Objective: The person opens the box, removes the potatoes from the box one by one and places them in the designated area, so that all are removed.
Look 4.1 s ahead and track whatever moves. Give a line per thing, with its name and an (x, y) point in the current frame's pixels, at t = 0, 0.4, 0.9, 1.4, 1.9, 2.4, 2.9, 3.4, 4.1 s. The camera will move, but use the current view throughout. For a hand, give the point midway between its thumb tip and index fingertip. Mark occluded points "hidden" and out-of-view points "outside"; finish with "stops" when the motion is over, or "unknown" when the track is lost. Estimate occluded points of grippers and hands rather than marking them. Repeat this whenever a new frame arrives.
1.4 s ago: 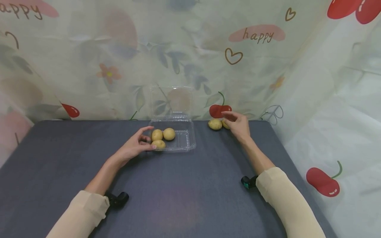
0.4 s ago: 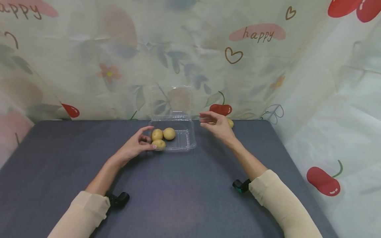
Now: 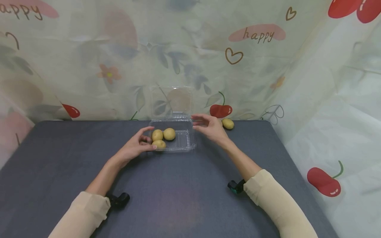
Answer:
right hand: (193, 122) (184, 123) (180, 125) (174, 127) (169, 130) (168, 132) (168, 133) (168, 132) (172, 129)

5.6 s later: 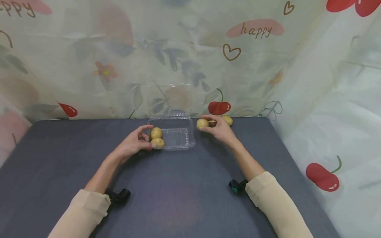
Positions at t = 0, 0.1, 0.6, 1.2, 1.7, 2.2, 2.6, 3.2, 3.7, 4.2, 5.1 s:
small yellow potato: (202, 124) (204, 126) (211, 128) (216, 130) stops
right hand: (199, 123) (201, 124) (208, 126) (213, 127) (214, 128) (216, 127) (219, 121) (210, 118) (198, 120) (186, 123) (169, 126)

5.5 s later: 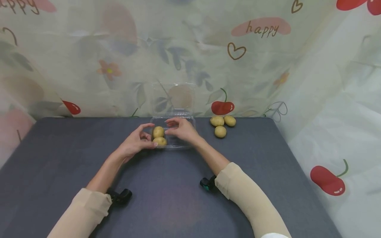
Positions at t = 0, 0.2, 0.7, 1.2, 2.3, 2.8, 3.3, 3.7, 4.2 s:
small yellow potato: (158, 132) (158, 132) (158, 132) (158, 132) (159, 130) (165, 127) (169, 126) (173, 126) (180, 124)
right hand: (166, 127) (164, 127) (161, 129) (159, 130) (159, 129) (163, 126) (168, 125) (171, 124) (178, 123)

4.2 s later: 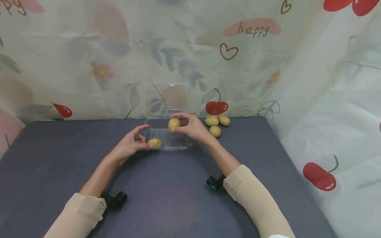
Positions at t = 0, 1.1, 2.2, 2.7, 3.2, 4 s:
small yellow potato: (174, 125) (197, 123) (218, 122) (224, 124) (226, 128) (226, 132)
right hand: (172, 123) (194, 122) (215, 119) (220, 121) (223, 125) (223, 128)

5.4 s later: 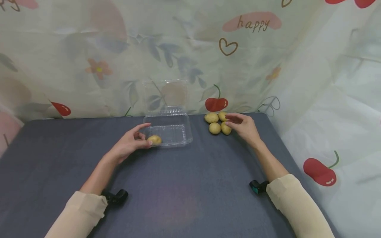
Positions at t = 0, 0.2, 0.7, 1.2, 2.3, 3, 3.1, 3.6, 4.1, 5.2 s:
right hand: (225, 120) (221, 120) (209, 121) (197, 122) (175, 127) (164, 130) (162, 130) (158, 133) (155, 136) (153, 135)

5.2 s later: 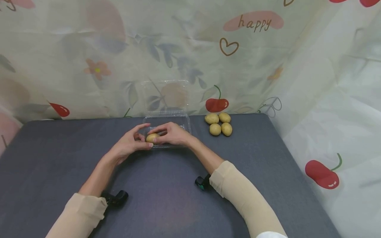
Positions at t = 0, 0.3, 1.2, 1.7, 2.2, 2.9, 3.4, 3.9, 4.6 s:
small yellow potato: (153, 138) (154, 136) (168, 128) (179, 125) (192, 122) (208, 125) (217, 130) (224, 135) (225, 140)
right hand: (152, 137) (154, 134) (166, 128) (178, 125) (190, 122) (206, 125) (215, 129) (220, 133) (221, 139)

